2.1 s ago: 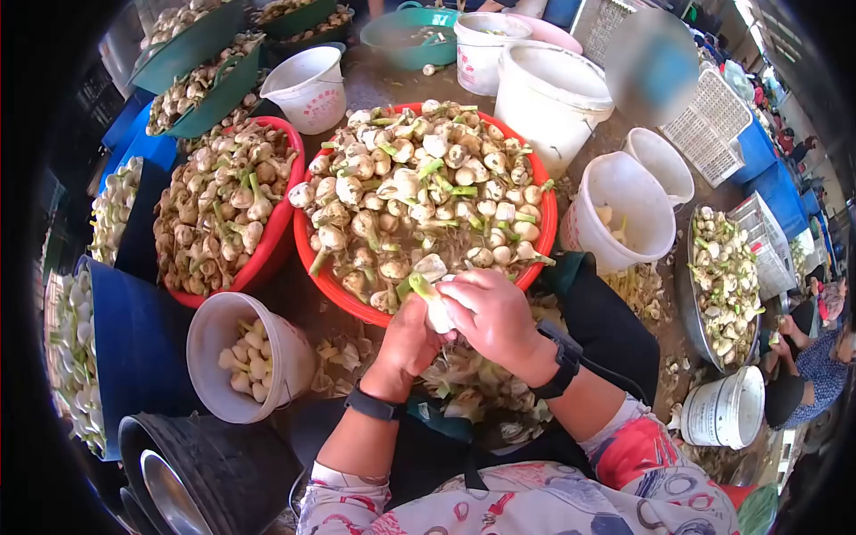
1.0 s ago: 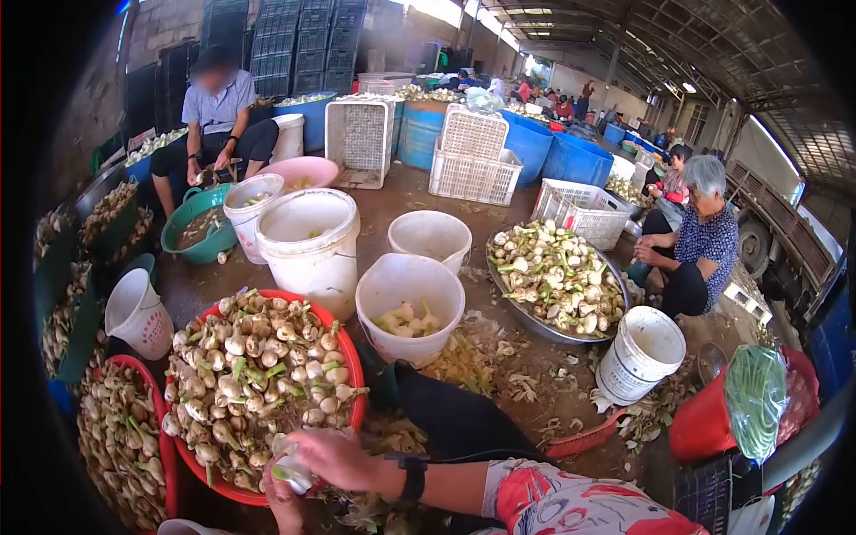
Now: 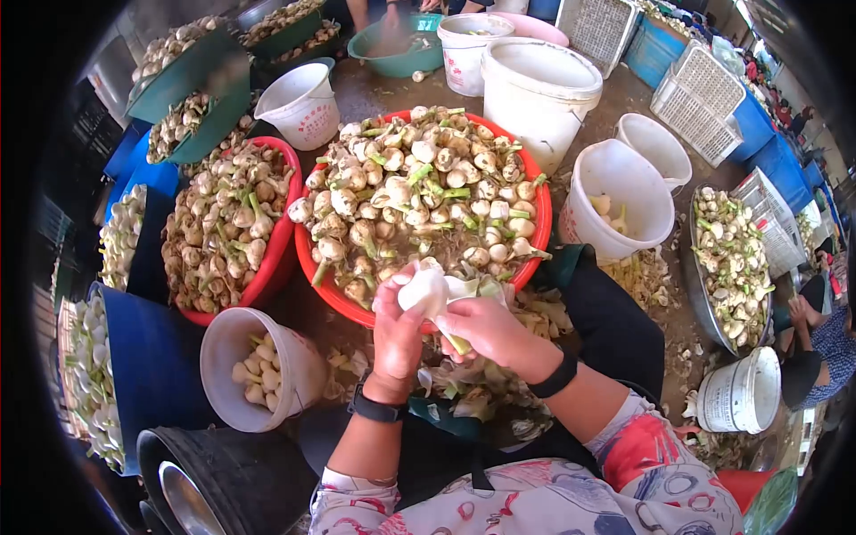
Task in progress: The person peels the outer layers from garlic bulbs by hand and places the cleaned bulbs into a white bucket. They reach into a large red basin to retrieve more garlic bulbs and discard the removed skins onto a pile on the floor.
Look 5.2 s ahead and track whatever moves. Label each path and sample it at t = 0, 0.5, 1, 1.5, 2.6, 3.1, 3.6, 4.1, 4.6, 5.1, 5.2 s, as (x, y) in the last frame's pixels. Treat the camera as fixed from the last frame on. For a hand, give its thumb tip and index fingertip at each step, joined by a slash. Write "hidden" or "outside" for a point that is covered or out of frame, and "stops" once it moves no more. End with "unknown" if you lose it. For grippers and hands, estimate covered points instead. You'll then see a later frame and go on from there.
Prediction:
garlic bulb with green stem: (423, 293) (410, 312) (423, 292) (403, 286) (478, 309) (593, 210) hidden hidden hidden hidden hidden
garlic bulb with green stem: hidden hidden hidden hidden hidden hidden hidden hidden (401, 282) (396, 304) (373, 298)
left hand: (427, 304)/(415, 273) (384, 299)/(425, 292) (408, 305)/(427, 284) (381, 297)/(407, 270) (428, 295)/(450, 310) (494, 358)/(496, 356) (473, 321)/(470, 322) (449, 281)/(457, 285) (377, 285)/(392, 264) (371, 292)/(401, 277) (345, 286)/(374, 273)
right hand: (440, 316)/(435, 334) (505, 291)/(489, 302) (445, 318)/(449, 317) (459, 301)/(459, 307) (497, 271)/(476, 280) (631, 199)/(600, 184) (512, 229)/(513, 227) (491, 238)/(503, 243) (441, 274)/(435, 259) (434, 306)/(442, 313) (448, 323)/(465, 321)

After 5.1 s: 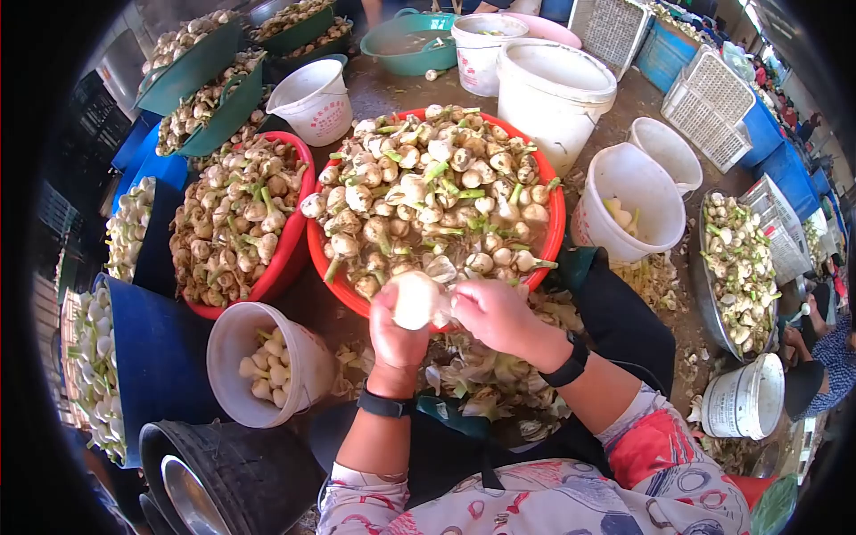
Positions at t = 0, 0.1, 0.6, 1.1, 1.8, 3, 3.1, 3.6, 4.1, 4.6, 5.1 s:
garlic bulb with green stem: (413, 301) (390, 294) (424, 302) (460, 312) (467, 305) (433, 306) (440, 308) (518, 234) (451, 290) (557, 45) hidden
left hand: (389, 288)/(419, 275) (362, 283)/(391, 270) (403, 282)/(448, 274) (481, 328)/(469, 297) (477, 308)/(470, 276) (401, 283)/(434, 267) (413, 286)/(438, 277) (446, 281)/(457, 280) (458, 293)/(442, 269) (440, 281)/(449, 284) (378, 249)/(395, 230)
right hand: (452, 304)/(459, 311) (462, 322)/(479, 321) (461, 297)/(459, 298) (491, 301)/(495, 302) (494, 298)/(478, 311) (506, 297)/(515, 293) (491, 323)/(499, 311) (521, 225)/(530, 228) (486, 273)/(474, 284) (481, 140)/(478, 140) (391, 249)/(396, 204)

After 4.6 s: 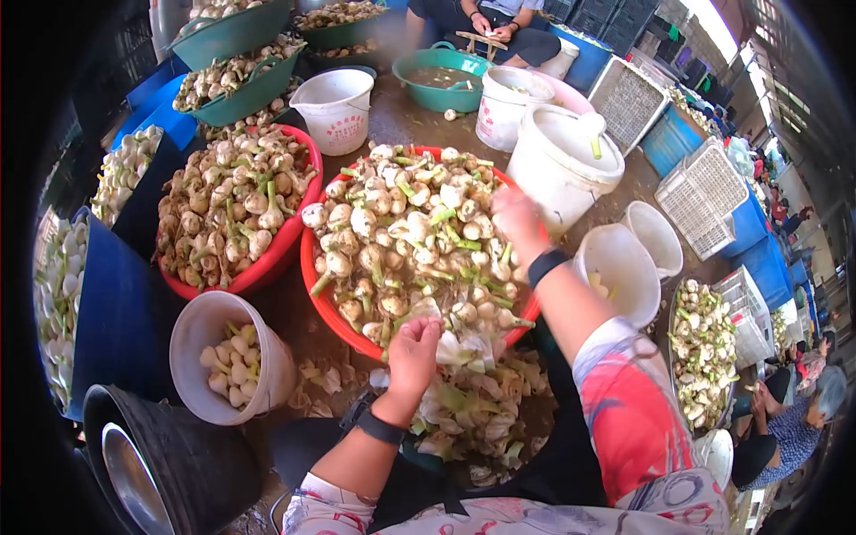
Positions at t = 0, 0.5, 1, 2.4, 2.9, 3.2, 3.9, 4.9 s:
garlic bulb with green stem: hidden (402, 266) (430, 344) (430, 358) (444, 361) (462, 366) (459, 376) (429, 354)
left hand: (435, 323)/(442, 328) (383, 280)/(400, 265) (430, 335)/(426, 321) (410, 335)/(441, 339) (435, 340)/(465, 345) (473, 389)/(472, 345) (436, 342)/(469, 370) (411, 326)/(432, 327)
right hand: (498, 199)/(494, 197) (397, 284)/(411, 242) (458, 346)/(457, 349) (471, 376)/(468, 371) (469, 369)/(474, 372) (487, 357)/(489, 362) (479, 369)/(476, 355) (484, 376)/(493, 373)

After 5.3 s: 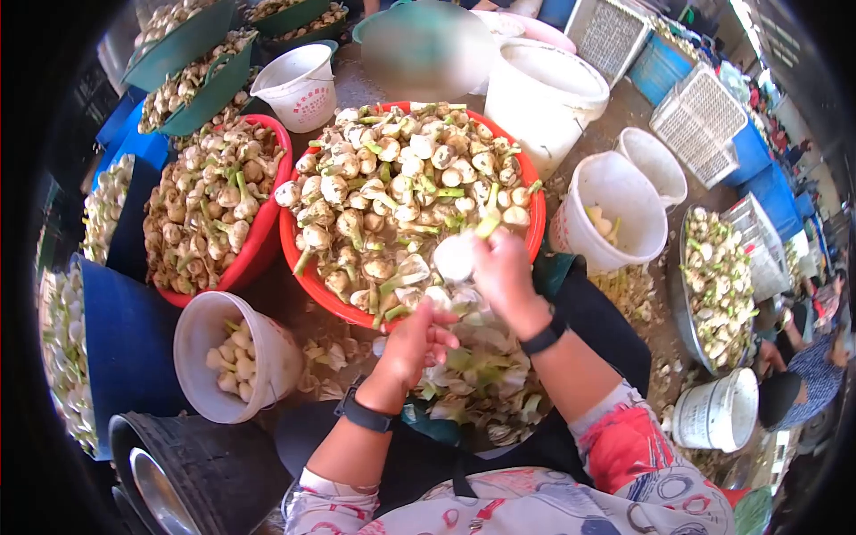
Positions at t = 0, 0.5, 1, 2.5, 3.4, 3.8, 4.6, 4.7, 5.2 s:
garlic bulb with green stem: (456, 257) (437, 266) (419, 275) hidden hidden hidden hidden hidden hidden
large garlic bulb with green stem: hidden hidden hidden (448, 252) (432, 320) (408, 300) (395, 320) (389, 322) (441, 328)
large piece of white garlic skin: hidden hidden hidden hidden hidden hidden (445, 329) (453, 312) (520, 233)
left hand: (423, 298)/(455, 319) (448, 301)/(449, 300) (387, 263)/(421, 259) (432, 270)/(423, 252) (428, 310)/(430, 294) (382, 276)/(420, 268) (365, 313)/(412, 283) (362, 313)/(410, 282) (463, 347)/(450, 305)
right hand: (473, 238)/(474, 244) (500, 244)/(504, 247) (428, 295)/(426, 303) (466, 242)/(455, 240) (462, 330)/(462, 344) (464, 302)/(462, 300) (460, 303)/(441, 317) (474, 270)/(455, 282) (549, 243)/(537, 253)

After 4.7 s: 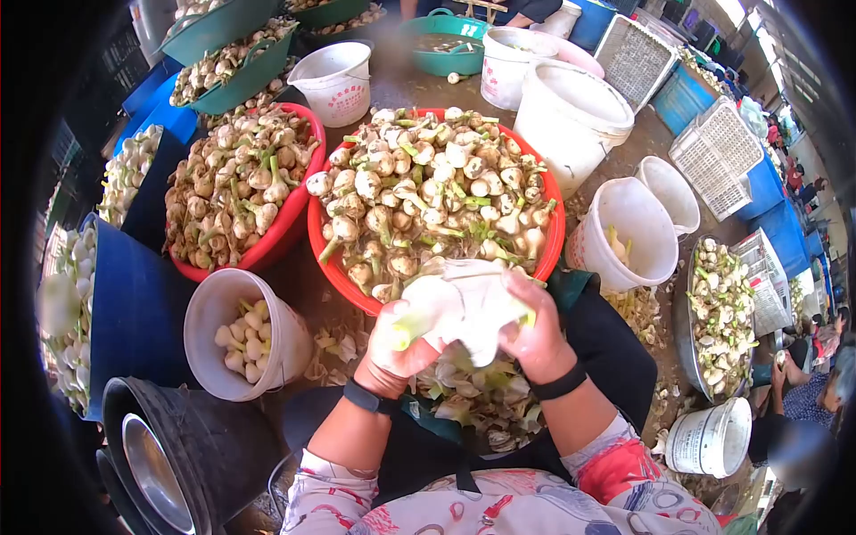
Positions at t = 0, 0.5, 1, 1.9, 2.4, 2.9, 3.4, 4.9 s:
large garlic bulb with green stem: (423, 310) (467, 324) (488, 256) (488, 235) (462, 300) (460, 304) (453, 296) (568, 99)
large piece of white garlic skin: (481, 308) (547, 242) (513, 369) (513, 369) (513, 369) (513, 369) (513, 369) hidden
left hand: (400, 298)/(445, 276) (487, 341)/(477, 302) (444, 285)/(444, 278) (454, 269)/(450, 265) (470, 331)/(446, 274) (466, 317)/(440, 272) (467, 313)/(435, 265) (460, 278)/(465, 278)
right hand: (506, 270)/(488, 279) (573, 254)/(561, 262) (501, 275)/(502, 269) (494, 246)/(496, 243) (483, 297)/(481, 285) (478, 292)/(485, 292) (481, 290)/(489, 287) (503, 227)/(513, 228)

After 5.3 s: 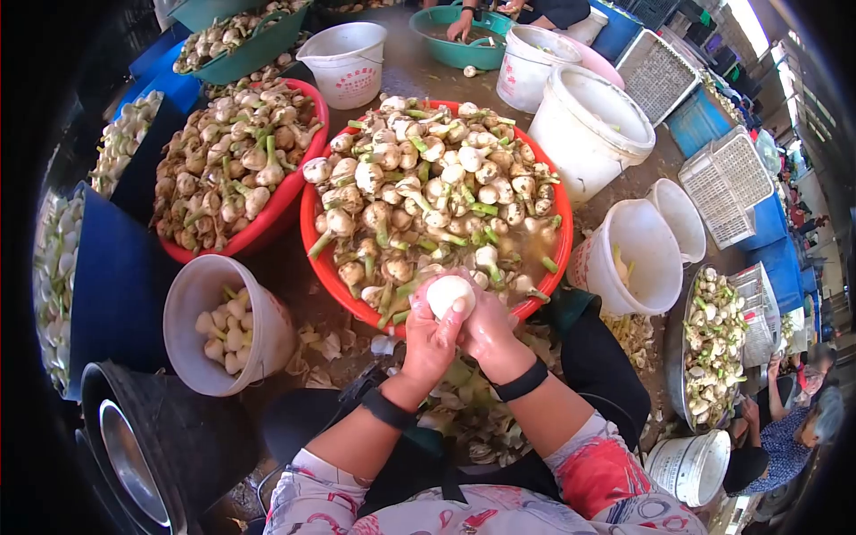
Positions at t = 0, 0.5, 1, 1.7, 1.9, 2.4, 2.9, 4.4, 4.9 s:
garlic bulb with green stem: (449, 297) (448, 321) (437, 291) (453, 313) (452, 315) (444, 324) (459, 316) (216, 301) hidden
left hand: (463, 303)/(450, 276) (462, 323)/(455, 300) (437, 295)/(436, 269) (431, 295)/(454, 285) (466, 322)/(460, 295) (408, 299)/(446, 290) (419, 288)/(445, 301) (468, 362)/(464, 363) (453, 322)/(448, 321)
right hand: (465, 271)/(442, 278) (475, 302)/(475, 310) (458, 361)/(473, 360) (522, 301)/(523, 301) (484, 326)/(486, 326) (473, 345)/(473, 350) (465, 320)/(467, 303) (399, 235)/(432, 213) (476, 284)/(482, 276)

